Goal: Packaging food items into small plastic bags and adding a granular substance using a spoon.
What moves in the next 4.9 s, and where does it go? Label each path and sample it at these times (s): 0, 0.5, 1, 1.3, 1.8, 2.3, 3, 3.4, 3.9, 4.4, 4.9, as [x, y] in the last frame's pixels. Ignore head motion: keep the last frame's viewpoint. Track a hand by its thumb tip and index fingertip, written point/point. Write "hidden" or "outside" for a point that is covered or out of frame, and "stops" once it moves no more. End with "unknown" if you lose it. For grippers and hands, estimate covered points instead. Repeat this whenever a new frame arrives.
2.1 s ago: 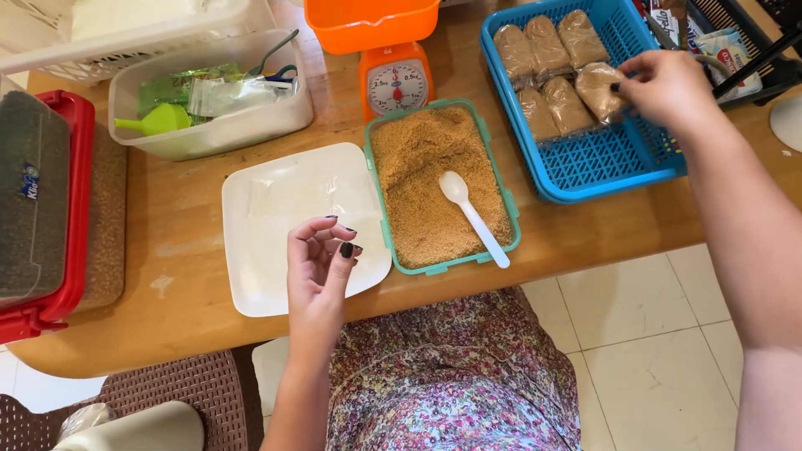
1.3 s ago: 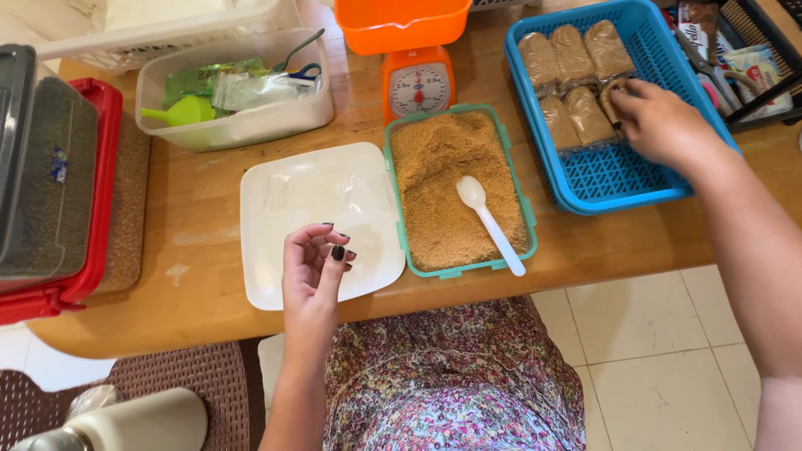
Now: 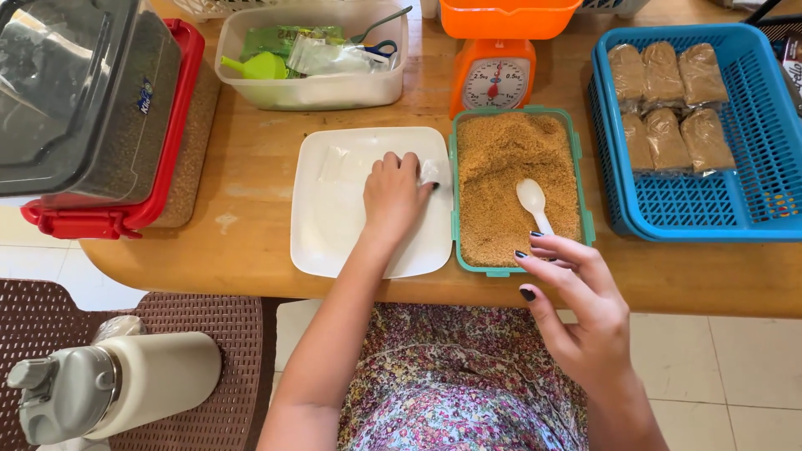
small clear plastic bag: hidden [404, 203] [431, 225] [425, 227] [189, 185] [260, 218] [384, 211] [445, 226] [451, 231] [463, 233] [467, 227]
small clear plastic bag: hidden hidden hidden [431, 231] [427, 188] [394, 179] [403, 178] stops
left hand: [430, 185]/[411, 173] [417, 214]/[416, 215] [437, 229]/[430, 233] [406, 229]/[419, 225] [159, 210]/[170, 202] [239, 215]/[249, 185] [308, 193]/[326, 192] [344, 204]/[356, 197] [341, 183]/[345, 175] [485, 257]/[464, 237] [477, 243]/[482, 233]
right hand: [532, 286]/[523, 260] [464, 274]/[466, 248] [439, 243]/[453, 225] [449, 224]/[448, 221] [445, 171]/[439, 189] [386, 224]/[381, 185] [479, 229]/[472, 217] [527, 227]/[528, 222] [528, 235]/[531, 228] [478, 230]/[484, 219] [481, 234]/[482, 222]

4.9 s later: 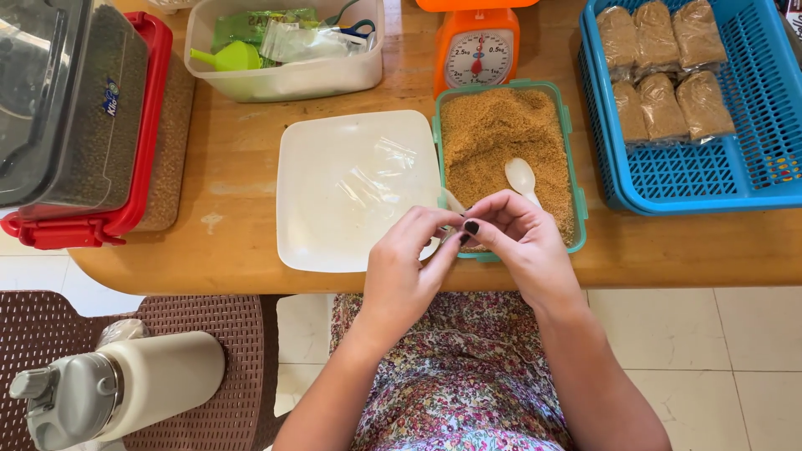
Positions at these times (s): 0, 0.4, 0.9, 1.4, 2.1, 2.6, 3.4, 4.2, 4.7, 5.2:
white plastic spoon: [529, 192] [529, 192] [529, 192] [529, 192] [529, 192] [529, 192] [529, 192] [529, 192] [537, 210] [593, 177]
small clear plastic bag: [451, 218] [449, 216] [450, 217] [446, 210] [446, 208] [451, 208] [452, 204] [450, 197] [452, 187] [441, 187]
left hand: [461, 234]/[465, 223] [438, 225]/[445, 220] [447, 229]/[442, 227] [434, 219]/[432, 215] [443, 220]/[443, 213] [445, 222]/[439, 214] [440, 212]/[440, 205] [441, 206]/[444, 199] [442, 197]/[444, 191] [428, 193]/[429, 185]
right hand: [466, 223]/[467, 211] [460, 225]/[455, 212] [456, 217]/[456, 213] [457, 223]/[459, 210] [464, 217]/[448, 203] [469, 222]/[457, 209] [469, 233]/[455, 228] [464, 229]/[452, 212] [558, 274]/[542, 246] [606, 204]/[596, 184]

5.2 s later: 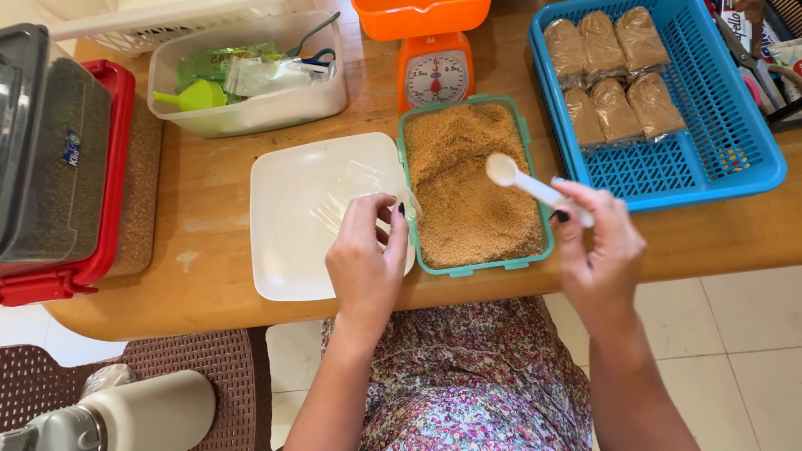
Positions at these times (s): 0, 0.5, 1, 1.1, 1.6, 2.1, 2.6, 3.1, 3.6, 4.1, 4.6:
white plastic spoon: [538, 189] [517, 155] [552, 199] [543, 209] [511, 199] [531, 218] [510, 233] [436, 218] [510, 209] [491, 222] [513, 211]
small clear plastic bag: [407, 205] [417, 206] [418, 207] [419, 205] [426, 201] [427, 196] [434, 207] [418, 201] stops
left hand: [395, 213]/[395, 204] [405, 213]/[405, 205] [409, 214]/[410, 208] [410, 213]/[409, 207] [419, 205]/[419, 199] [425, 201]/[426, 197] [434, 208]/[435, 203] [408, 202]/[412, 197] [402, 196]/[403, 192] [405, 194]/[406, 191] [408, 198]/[409, 194]
right hand: [565, 209]/[555, 190] [547, 191]/[532, 175] [587, 213]/[576, 199] [571, 223]/[563, 210] [522, 219]/[521, 200] [581, 237]/[566, 221] [550, 250]/[535, 235] [462, 235]/[443, 223] [558, 230]/[547, 212] [501, 248]/[500, 232] [536, 238]/[537, 221]

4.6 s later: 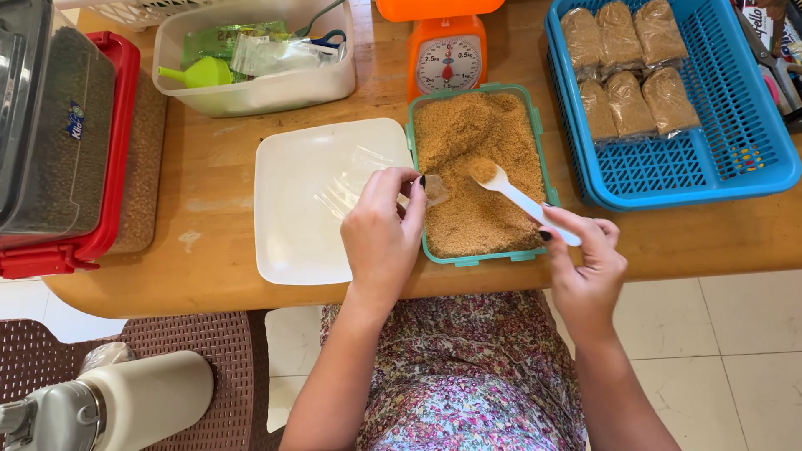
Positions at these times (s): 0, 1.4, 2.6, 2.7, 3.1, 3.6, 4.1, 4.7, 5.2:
white plastic spoon: [524, 202] [448, 212] [470, 176] [469, 176] [494, 168] [517, 211] [501, 192] [533, 209] [514, 232]
right hand: [544, 231]/[546, 213] [489, 247]/[466, 236] [505, 180]/[485, 176] [505, 179]/[485, 176] [533, 169]/[513, 170] [538, 241]/[528, 226] [511, 222]/[503, 200] [584, 234]/[570, 216] [563, 251]/[549, 236]

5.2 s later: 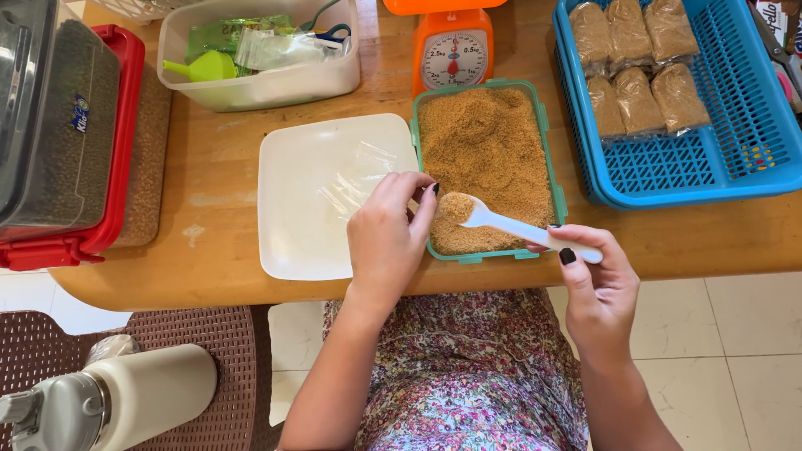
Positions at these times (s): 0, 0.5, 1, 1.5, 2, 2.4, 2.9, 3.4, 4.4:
white plastic spoon: [519, 229] [513, 229] [446, 210] [506, 199] [534, 119] [527, 167] [532, 187] [542, 188] [514, 213]
small clear plastic bag: [437, 200] [445, 203] [431, 192] [429, 186] [436, 186] [435, 186] [436, 186] [437, 185] [444, 192]
left hand: [429, 191]/[433, 188] [440, 195]/[443, 193] [420, 186]/[422, 182] [416, 180]/[417, 173] [419, 180]/[422, 173] [415, 179]/[419, 174] [418, 179]/[421, 175] [420, 181]/[420, 177] [436, 188]/[437, 183]
right hand: [568, 250]/[554, 234] [554, 251]/[542, 234] [490, 239]/[459, 221] [551, 226]/[532, 203] [575, 149]/[547, 127] [564, 191]/[545, 173] [555, 213]/[544, 191] [567, 214]/[563, 191] [551, 236]/[541, 215]

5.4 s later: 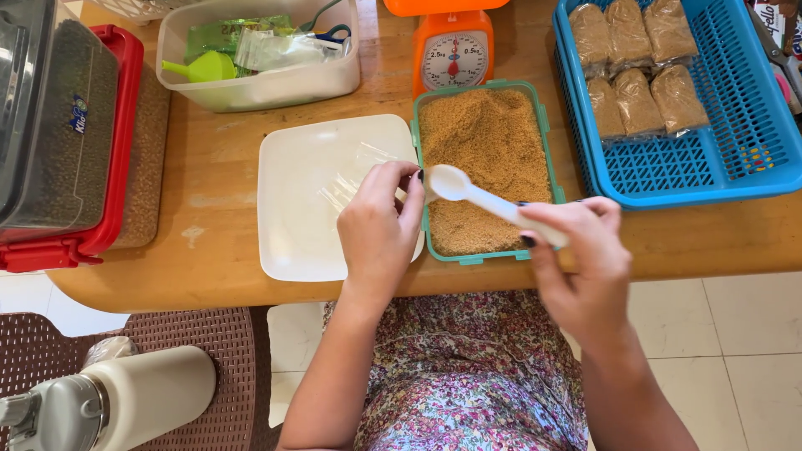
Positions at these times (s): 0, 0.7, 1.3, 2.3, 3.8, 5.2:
white plastic spoon: [494, 204] [500, 193] [538, 201] [474, 212] [522, 171] [535, 203]
small clear plastic bag: [429, 185] [438, 188] [443, 189] [440, 197] [436, 191] [439, 190]
left hand: [414, 178]/[418, 175] [422, 182]/[424, 180] [429, 185]/[429, 182] [434, 193]/[435, 188] [420, 190]/[422, 184] [428, 188]/[428, 185]
right hand: [529, 231]/[518, 214] [508, 219]/[505, 201] [571, 228]/[566, 206] [501, 233]/[487, 213] [573, 215]/[544, 194] [563, 234]/[564, 214]

